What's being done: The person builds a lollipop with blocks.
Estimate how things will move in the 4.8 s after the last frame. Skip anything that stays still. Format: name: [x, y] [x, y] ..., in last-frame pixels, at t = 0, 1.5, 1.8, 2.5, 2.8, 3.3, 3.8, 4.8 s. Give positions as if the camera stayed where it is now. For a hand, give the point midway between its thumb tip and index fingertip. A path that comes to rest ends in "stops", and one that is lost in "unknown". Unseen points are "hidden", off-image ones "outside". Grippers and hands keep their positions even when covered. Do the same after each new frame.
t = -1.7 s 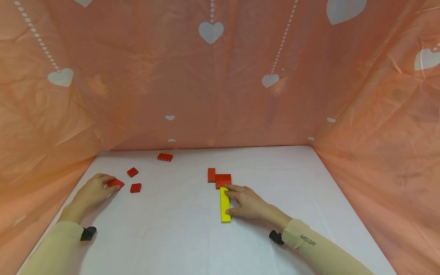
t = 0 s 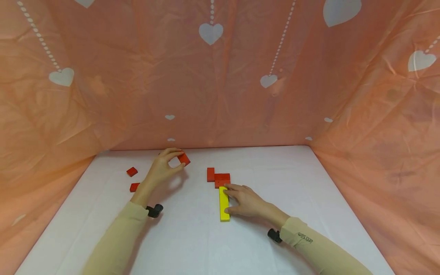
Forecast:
red rectangular block: [184, 159] [235, 168] [235, 170] [234, 171] stops
left hand: [181, 160] [234, 170] [234, 172] [234, 170] [234, 171] [233, 172] [233, 172] [230, 167]

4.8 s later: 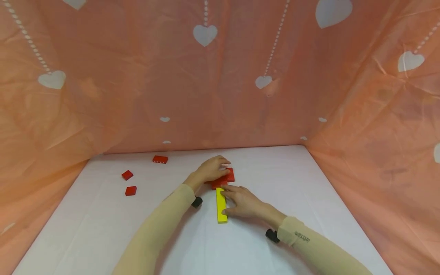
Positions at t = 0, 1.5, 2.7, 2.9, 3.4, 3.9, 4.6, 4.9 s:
small red square block: [127, 175] [126, 173] [142, 168] [153, 164] [185, 162] [208, 166] [215, 170] [214, 171]
left hand: [227, 168] [128, 174] [141, 168] [152, 165] [183, 163] [207, 167] [214, 171] [213, 172]

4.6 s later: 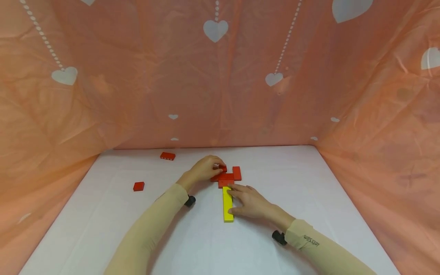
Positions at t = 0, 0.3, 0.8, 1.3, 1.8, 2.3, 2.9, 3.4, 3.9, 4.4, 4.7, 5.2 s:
small red square block: [139, 186] [139, 186] [139, 186] [139, 186] [139, 186] [139, 186] [138, 186] [141, 185] [161, 175] [191, 169] [205, 167] [223, 165]
left hand: [221, 170] [221, 171] [221, 172] [219, 169] [189, 164] [155, 174] [137, 188] [139, 186] [160, 178] [188, 172] [204, 169] [222, 168]

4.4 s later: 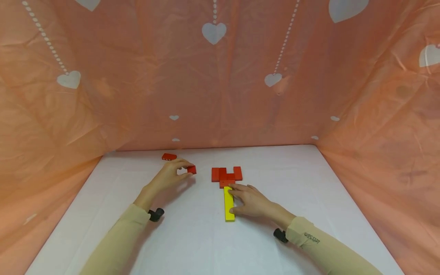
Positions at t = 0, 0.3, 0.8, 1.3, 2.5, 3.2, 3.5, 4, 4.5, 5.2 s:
small red square block: [192, 170] [206, 167] [223, 166] [230, 167] [231, 169] stops
left hand: [189, 173] [205, 169] [223, 168] [229, 168] [230, 170] [232, 170] [234, 172] [231, 168] [208, 158] [175, 155]

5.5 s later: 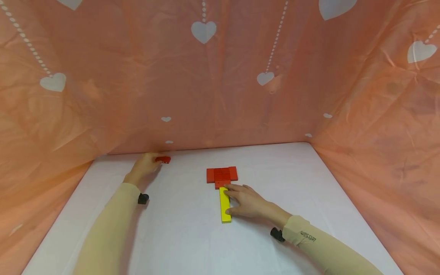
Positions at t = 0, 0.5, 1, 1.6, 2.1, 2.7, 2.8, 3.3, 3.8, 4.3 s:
red rectangular studded block: [163, 160] [163, 160] [163, 161] [171, 161] [188, 158] [209, 157] [212, 157] [220, 161] [222, 164] [222, 165]
left hand: [161, 158] [159, 161] [159, 163] [166, 163] [183, 161] [204, 160] [207, 160] [217, 163] stops

